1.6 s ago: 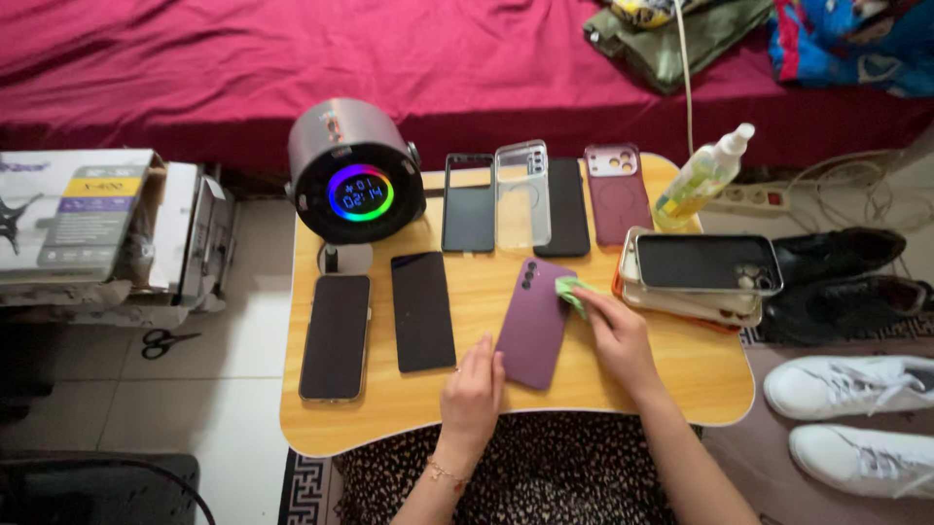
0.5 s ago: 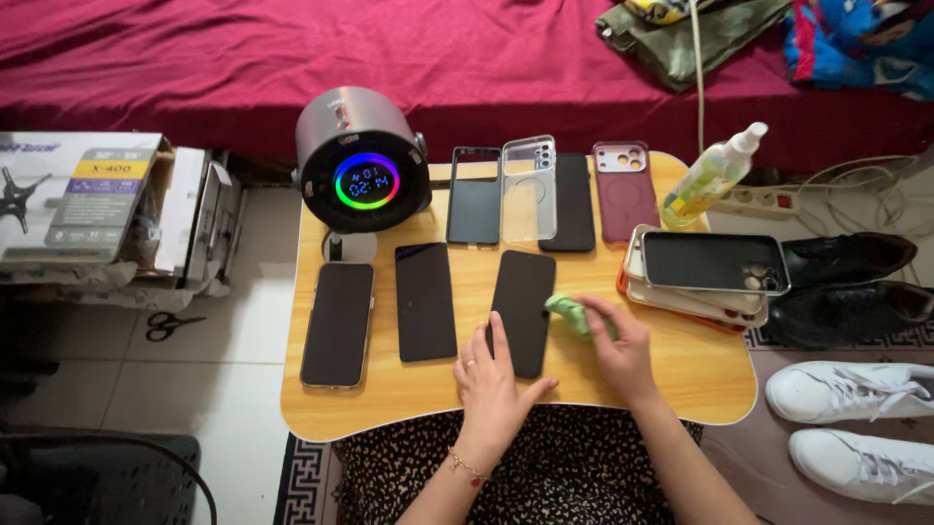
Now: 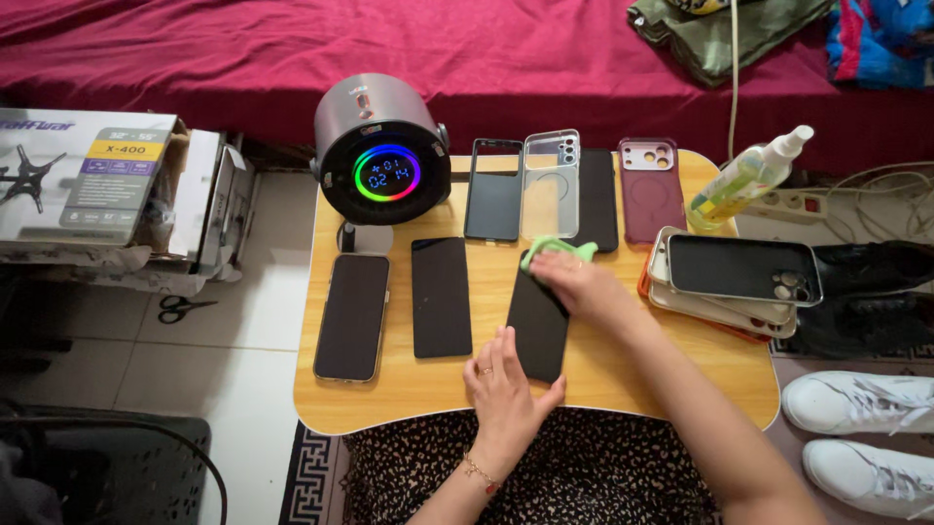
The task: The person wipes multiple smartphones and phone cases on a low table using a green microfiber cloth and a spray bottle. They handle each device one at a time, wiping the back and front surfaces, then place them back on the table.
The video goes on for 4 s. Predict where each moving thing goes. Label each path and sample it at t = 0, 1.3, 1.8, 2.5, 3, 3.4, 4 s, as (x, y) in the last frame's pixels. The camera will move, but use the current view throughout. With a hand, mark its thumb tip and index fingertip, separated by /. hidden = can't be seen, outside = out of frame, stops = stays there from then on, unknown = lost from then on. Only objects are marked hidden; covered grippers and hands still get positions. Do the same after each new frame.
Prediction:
green microfiber cloth: (555, 249) (583, 253) (569, 344) (575, 334) (585, 269) (589, 293) (591, 279)
purple smartphone: (539, 318) (539, 306) (527, 306) (495, 308) stops
left hand: (559, 380)/(507, 330) (562, 370)/(517, 333) (556, 374)/(511, 338) (558, 316)/(538, 272) (547, 246)/(552, 239) (543, 243)/(549, 233) (533, 246)/(535, 241)
right hand: (549, 286)/(529, 267) (573, 277)/(558, 254) (585, 368)/(574, 351) (586, 328)/(581, 315) (587, 253)/(592, 238) (589, 272)/(593, 263) (555, 242)/(617, 182)

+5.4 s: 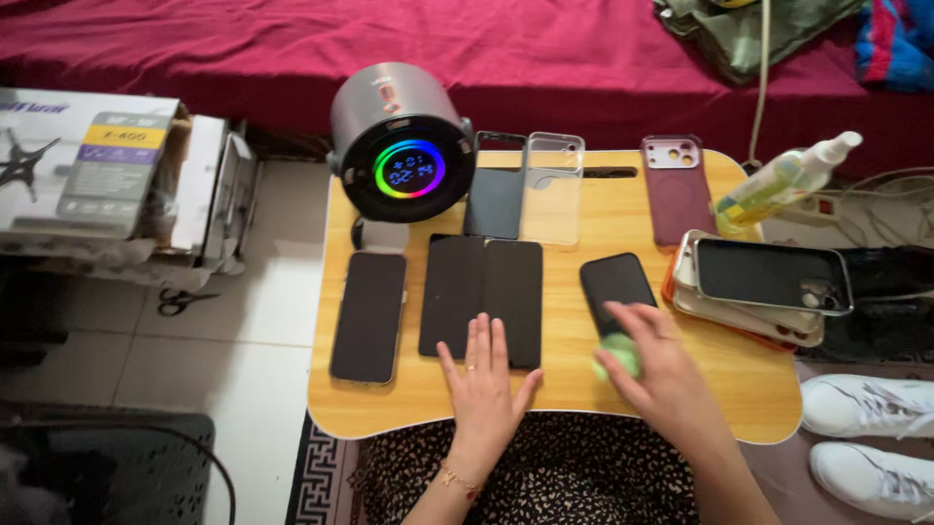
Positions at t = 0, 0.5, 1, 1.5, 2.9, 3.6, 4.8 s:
green microfiber cloth: (617, 356) (523, 316) (525, 317) (536, 314) stops
white smartphone in clear case: (369, 316) (378, 309) (445, 325) (528, 367) (572, 491) (554, 466) (578, 497)
blue iPhone: (622, 306) (631, 323) stops
black phone case: (622, 306) (631, 323) stops
left hand: (541, 372)/(496, 321) (415, 318)/(351, 287) (473, 359)/(395, 303) (547, 387)/(475, 311) (529, 503)/(537, 473) (578, 472)/(550, 397) (580, 464)/(564, 399)
right hand: (603, 358)/(616, 311) (529, 355)/(514, 323) (521, 358)/(525, 308) (568, 385)/(571, 331) (612, 481)/(603, 465) (576, 488)/(573, 441) outside/(592, 447)

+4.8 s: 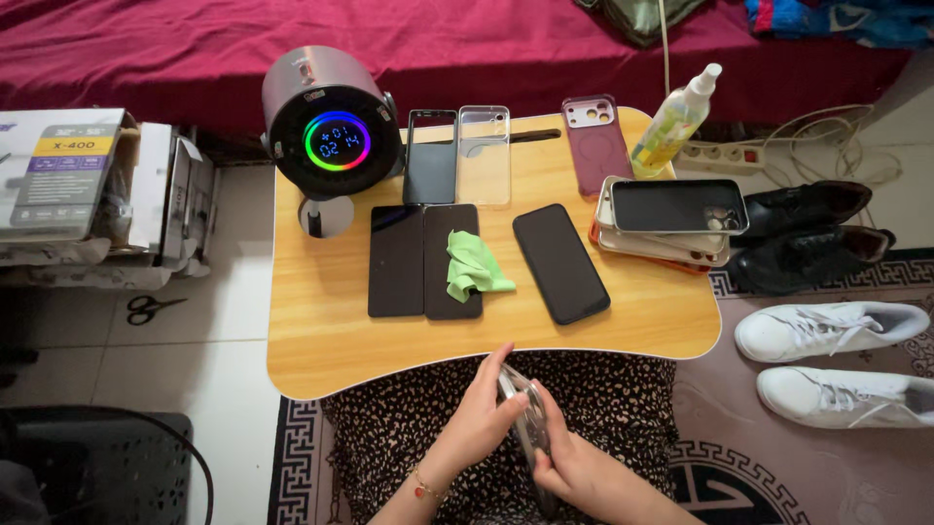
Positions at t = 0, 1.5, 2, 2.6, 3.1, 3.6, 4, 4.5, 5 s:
green microfiber cloth: (473, 267) (473, 267) (473, 267) (473, 267) (473, 267) (473, 267) (473, 267) (449, 250) (398, 335)
white smartphone in clear case: (528, 430) (503, 391) (500, 324) (502, 289) (495, 291) (476, 291) (465, 310) (401, 326) (445, 333)
left hand: (524, 397)/(509, 344) (514, 354)/(485, 335) (458, 285)/(459, 258) (453, 246)/(475, 226) (445, 248)/(466, 228) (467, 259)/(449, 231) (445, 267)/(445, 241) (331, 284)/(393, 251) (383, 300)/(424, 255)
right hand: (537, 461)/(539, 384) (526, 415)/(528, 367) (511, 354)/(533, 294) (513, 346)/(545, 261) (510, 360)/(538, 264) (479, 360)/(499, 287) (472, 380)/(484, 298) (461, 282)/(445, 256) (426, 374)/(398, 335)

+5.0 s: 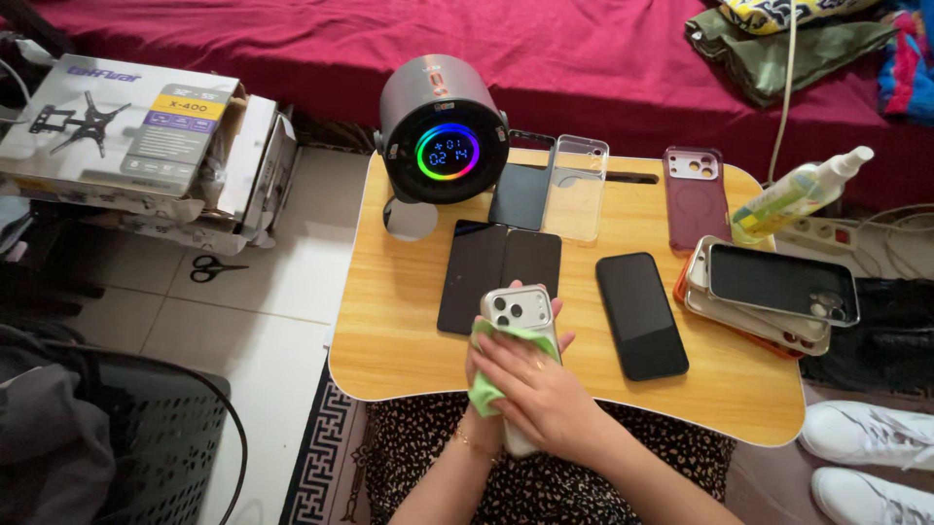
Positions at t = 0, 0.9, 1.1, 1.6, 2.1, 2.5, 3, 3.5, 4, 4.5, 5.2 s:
green microfiber cloth: (504, 365) (520, 376) (565, 424) (699, 394) (730, 403) (728, 401) (731, 397) (730, 399) (729, 400) (686, 391) (642, 399)
white smartphone in clear case: (524, 365) (495, 356) (432, 310) (405, 285) (402, 287) (400, 288) (401, 283) (406, 285) (402, 305) (399, 313) (399, 313)
blue iPhone: (641, 315) (641, 315) (641, 315) (641, 315) (641, 315) (641, 315) (641, 315) (641, 315) (641, 315) (642, 321) (621, 328)
black phone case: (641, 315) (641, 315) (641, 315) (641, 315) (641, 315) (641, 315) (641, 315) (641, 315) (641, 315) (642, 321) (622, 327)
left hand: (471, 319)/(515, 283) (460, 298)/(486, 261) (462, 265)/(432, 221) (453, 256)/(423, 219) (452, 250)/(413, 221) (447, 259)/(419, 224) (442, 277)/(410, 232) (436, 306)/(374, 261) (433, 326)/(368, 283) (493, 338)/(461, 302) (577, 300)/(588, 311)
right hand: (501, 401)/(483, 358) (539, 406)/(516, 379) (608, 381)/(588, 375) (646, 354)/(707, 312) (627, 358)/(696, 302) (624, 355)/(689, 302) (624, 353)/(686, 300) (623, 356)/(685, 302) (625, 356)/(685, 303) (631, 369)/(681, 309) (644, 352)/(643, 326)

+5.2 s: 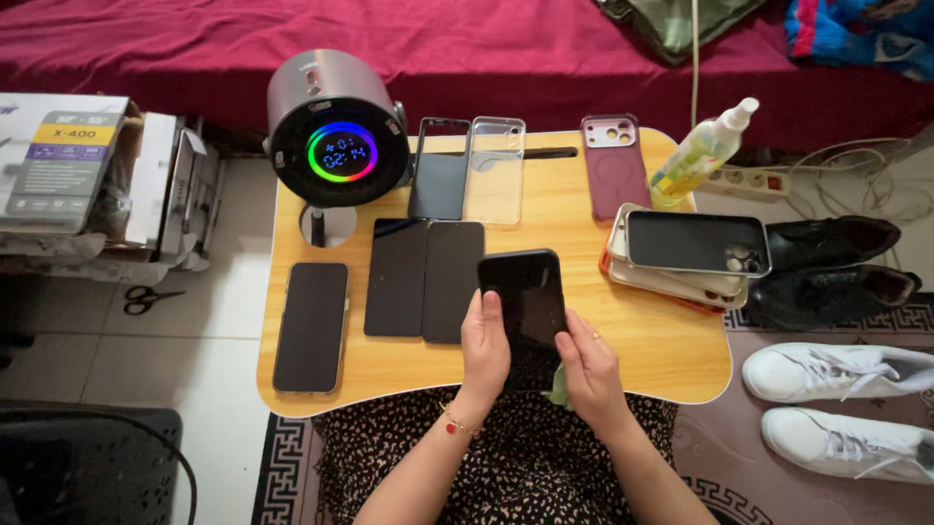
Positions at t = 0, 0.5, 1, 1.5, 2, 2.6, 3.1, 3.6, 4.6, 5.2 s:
green microfiber cloth: (558, 388) (595, 385) (604, 392) hidden hidden (601, 359) (594, 375) (602, 401) (540, 327) (525, 238)
blue iPhone: (525, 319) (566, 350) (586, 340) (596, 328) (544, 357) (522, 336) (473, 362) (534, 295) (528, 293) (537, 303)
black phone case: (525, 319) (568, 350) (595, 337) (609, 327) (572, 342) (619, 296) (557, 302) stops
left hand: (493, 292)/(510, 300) (568, 338)/(556, 320) (583, 341)/(572, 300) (607, 367)/(588, 264) (548, 385)/(510, 305) (481, 367)/(466, 318) (415, 303)/(429, 300) (486, 266)/(554, 258) (489, 268)/(551, 271) (498, 270)/(548, 275)
right hand: (564, 336)/(563, 310) (617, 340)/(623, 302) (634, 348)/(633, 316) (594, 368)/(616, 316) (548, 378)/(569, 342) (652, 306)/(658, 280) (582, 319)/(582, 279) (598, 330)/(587, 306) (516, 379)/(520, 321) (537, 237)/(540, 228)

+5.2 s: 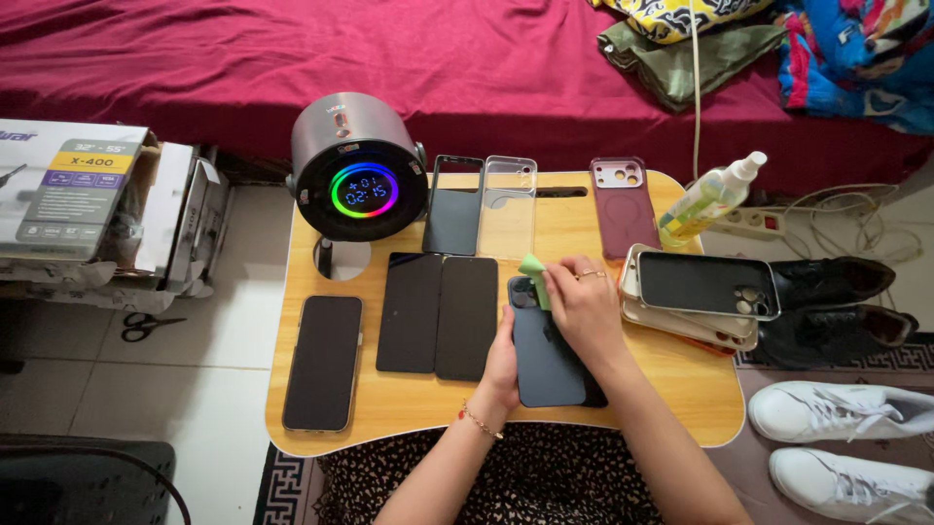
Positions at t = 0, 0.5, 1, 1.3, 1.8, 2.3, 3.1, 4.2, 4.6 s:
green microfiber cloth: (537, 279) (589, 294) (626, 262) (635, 280) (530, 308) (538, 330) (661, 351) (550, 301) (552, 295)
right hand: (549, 278)/(551, 269) (600, 267)/(591, 267) (663, 213)/(652, 231) (628, 243)/(629, 255) (532, 331)/(526, 315) (540, 303)/(536, 279) (727, 305)/(729, 296) (517, 343)/(518, 309) (515, 332)/(520, 290)

